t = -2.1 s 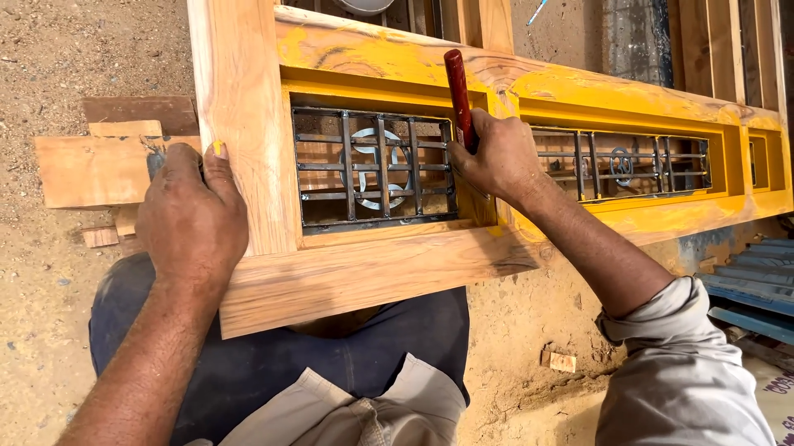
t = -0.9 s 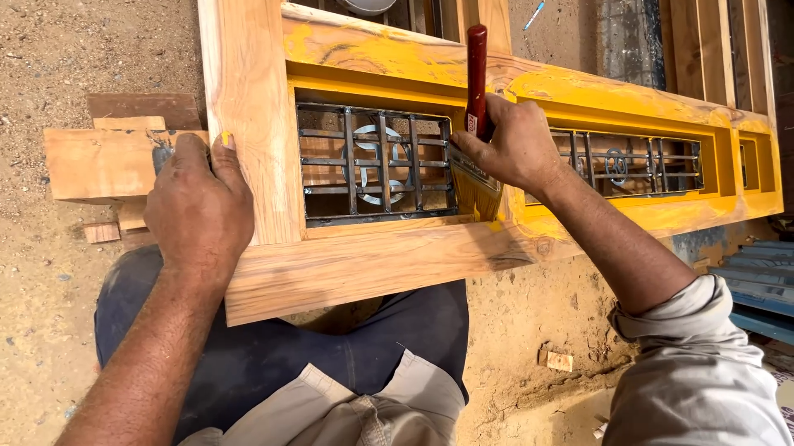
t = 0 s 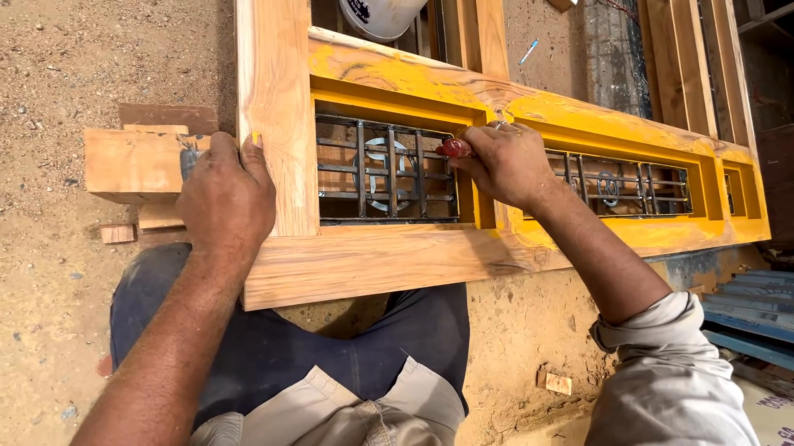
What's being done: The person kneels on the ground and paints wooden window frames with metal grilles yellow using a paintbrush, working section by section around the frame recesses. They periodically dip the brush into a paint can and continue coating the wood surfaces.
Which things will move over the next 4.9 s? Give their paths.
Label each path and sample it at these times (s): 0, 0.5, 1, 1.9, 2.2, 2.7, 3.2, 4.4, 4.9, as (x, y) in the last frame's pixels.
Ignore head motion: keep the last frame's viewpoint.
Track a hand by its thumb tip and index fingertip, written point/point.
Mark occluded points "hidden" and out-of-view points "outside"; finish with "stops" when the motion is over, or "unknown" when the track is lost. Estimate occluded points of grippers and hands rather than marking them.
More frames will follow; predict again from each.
red-handled paintbrush: (471, 144) (464, 186) (524, 130) (504, 156) (485, 158) (461, 148) (451, 153) (475, 165) (415, 157)
right hand: (455, 171)/(471, 158) (459, 206)/(455, 191) (503, 116)/(520, 131) (483, 139)/(501, 158) (469, 141)/(486, 157) (449, 154)/(468, 125) (441, 158)/(454, 133) (475, 173)/(467, 150) (419, 189)/(405, 176)

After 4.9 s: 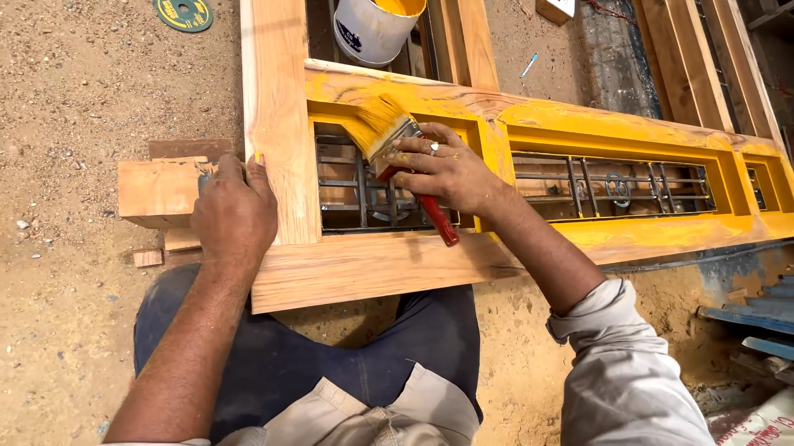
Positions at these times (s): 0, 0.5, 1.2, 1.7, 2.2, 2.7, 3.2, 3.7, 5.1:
red-handled paintbrush: (407, 168) (398, 178) outside outside outside outside outside (466, 121) (376, 150)
left hand: (259, 165)/(245, 180) (265, 163)/(252, 181) (275, 161)/(251, 170) (271, 164)/(255, 179) (268, 164)/(252, 177) (267, 163)/(253, 179) stops
right hand: (413, 198)/(399, 187) (412, 199)/(398, 185) outside outside outside outside outside (455, 128)/(469, 108) (368, 158)/(368, 140)

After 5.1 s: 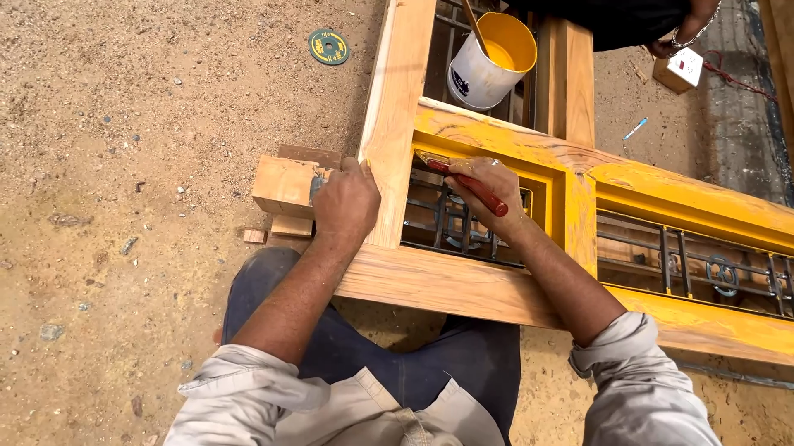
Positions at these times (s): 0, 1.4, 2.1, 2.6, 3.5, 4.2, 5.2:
red-handled paintbrush: (459, 178) (491, 185) (492, 187) (491, 184) (519, 183) (474, 169) (494, 160)
right hand: (450, 184)/(454, 168) (490, 189)/(499, 182) (486, 184)/(497, 181) (481, 175)/(491, 171) (504, 174)/(512, 172) (462, 162)/(467, 163) (483, 150)/(487, 151)

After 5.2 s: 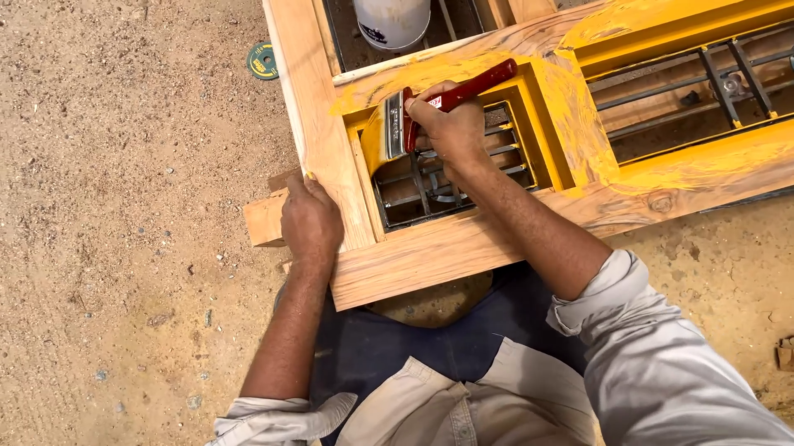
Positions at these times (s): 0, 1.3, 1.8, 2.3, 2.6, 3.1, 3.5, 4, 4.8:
red-handled paintbrush: (428, 109) outside outside outside (556, 25) (446, 140) (451, 125) (440, 118) (421, 148)
left hand: (312, 180)/(308, 188) (347, 197)/(304, 133) (329, 196)/(307, 140) (342, 203)/(306, 140) (340, 210)/(299, 142) (336, 216)/(301, 143) (332, 216)/(302, 140) (317, 202)/(303, 141) (315, 205)/(303, 144)
right hand: (411, 106)/(417, 104) outside outside outside (589, 2)/(576, 14) (447, 124)/(452, 135) (441, 112)/(445, 123) (433, 110)/(437, 119) (400, 143)/(418, 146)

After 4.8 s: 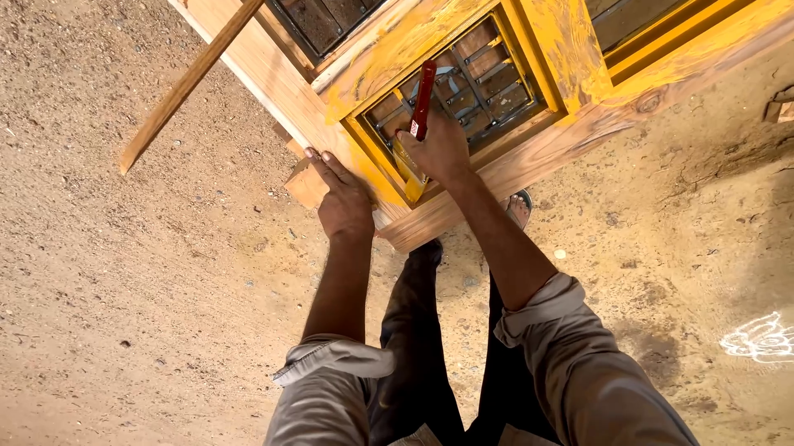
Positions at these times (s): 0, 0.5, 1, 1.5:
right hand: (400, 136)/(414, 128) (406, 139)/(420, 128) (409, 118)/(423, 117) (403, 139)/(418, 130)

